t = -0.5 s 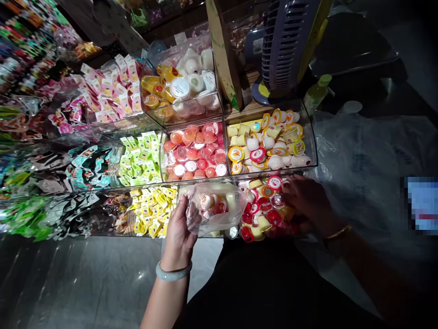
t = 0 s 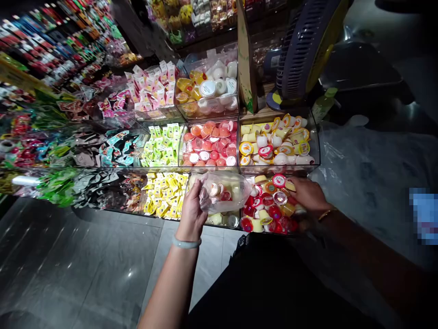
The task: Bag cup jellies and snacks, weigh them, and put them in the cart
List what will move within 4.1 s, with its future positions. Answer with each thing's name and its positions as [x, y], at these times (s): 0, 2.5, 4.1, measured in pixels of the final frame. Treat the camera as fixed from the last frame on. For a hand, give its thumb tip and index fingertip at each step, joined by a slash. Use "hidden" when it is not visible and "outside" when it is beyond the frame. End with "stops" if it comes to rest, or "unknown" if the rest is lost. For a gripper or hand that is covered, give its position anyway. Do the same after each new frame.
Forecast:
clear plastic bag of red and yellow jellies: [224, 192] hidden outside

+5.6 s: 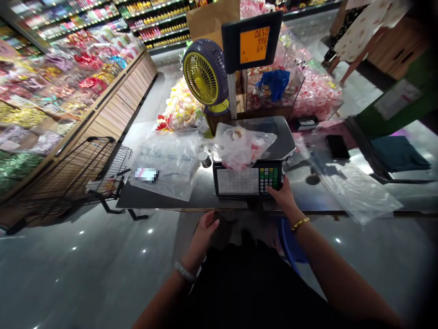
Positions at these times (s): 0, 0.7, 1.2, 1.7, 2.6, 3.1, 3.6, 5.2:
clear plastic bag of red and yellow jellies: [241, 146] [241, 146] [241, 146] [241, 146] [241, 146] [241, 146] hidden [127, 266]
small white price label: hidden hidden hidden hidden hidden [288, 179] [290, 153] hidden
left hand: [220, 217]/[214, 211] [218, 224]/[216, 222] [220, 222]/[217, 221] [221, 223]/[219, 221] [224, 221]/[223, 220] [226, 209]/[216, 199] unknown
right hand: [266, 186]/[285, 175] [268, 187]/[291, 172] [265, 188]/[290, 173] [262, 187]/[287, 172] [280, 177]/[282, 176] [290, 177]/[296, 178] [288, 151]/[292, 154] [151, 233]/[140, 231]

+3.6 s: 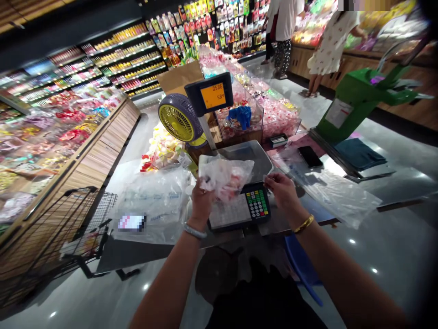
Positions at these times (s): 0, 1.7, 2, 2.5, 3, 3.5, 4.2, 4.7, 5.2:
clear plastic bag of red and yellow jellies: hidden outside outside outside [2, 290] [5, 292] outside [23, 296] [20, 304]
right hand: [264, 178]/[269, 178] [125, 325]/[111, 327] [76, 314]/[76, 321] [11, 283]/[41, 281] [23, 262]/[21, 266] [56, 249]/[53, 253] [51, 274]/[54, 259] [49, 263]/[68, 257] [69, 259]/[81, 255]

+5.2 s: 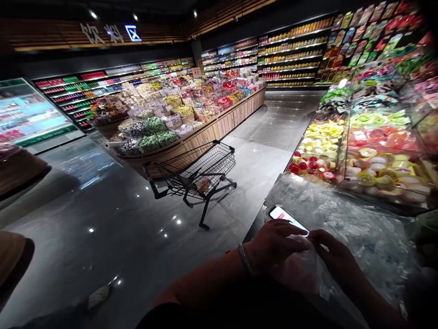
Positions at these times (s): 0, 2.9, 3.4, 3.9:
clear plastic bag of red and yellow jellies: [298, 270] [200, 190] [199, 182] [197, 171]
left hand: [304, 249]/[308, 250] [197, 165]/[196, 165] unknown

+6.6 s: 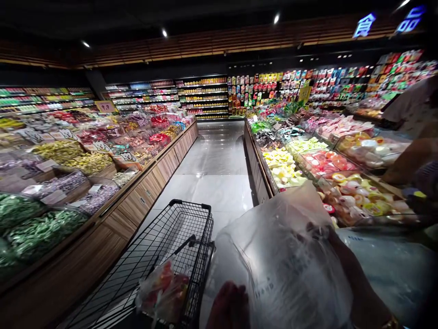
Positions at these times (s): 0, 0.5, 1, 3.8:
clear plastic bag with blue print: [284, 260] [257, 225] [241, 173] [283, 147]
left hand: [234, 284]/[238, 281] [231, 213]/[239, 217] [237, 172]/[235, 172] unknown
right hand: [313, 225]/[297, 223] [286, 206]/[283, 206] [284, 186]/[285, 189] [288, 151]/[291, 150]

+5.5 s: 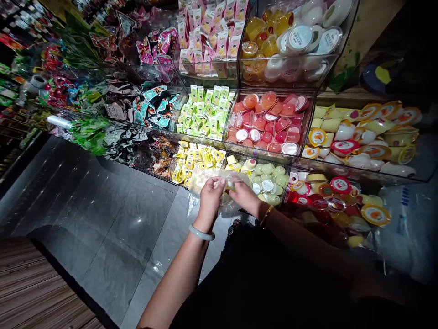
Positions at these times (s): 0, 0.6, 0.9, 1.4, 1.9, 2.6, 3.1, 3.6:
clear plastic bag with blue print: [219, 185] [229, 195] [229, 196] [231, 192] [232, 190] [230, 193] stops
left hand: [226, 180]/[224, 181] [222, 179]/[225, 182] [220, 180]/[223, 182] [225, 178]/[228, 180] [228, 173]/[233, 173] [235, 173]/[239, 181] [222, 177]/[226, 184] [223, 183]/[219, 188]
right hand: [227, 191]/[224, 180] [255, 187]/[257, 187] [260, 185]/[260, 188] [262, 179]/[261, 181] [282, 183]/[281, 177] unknown

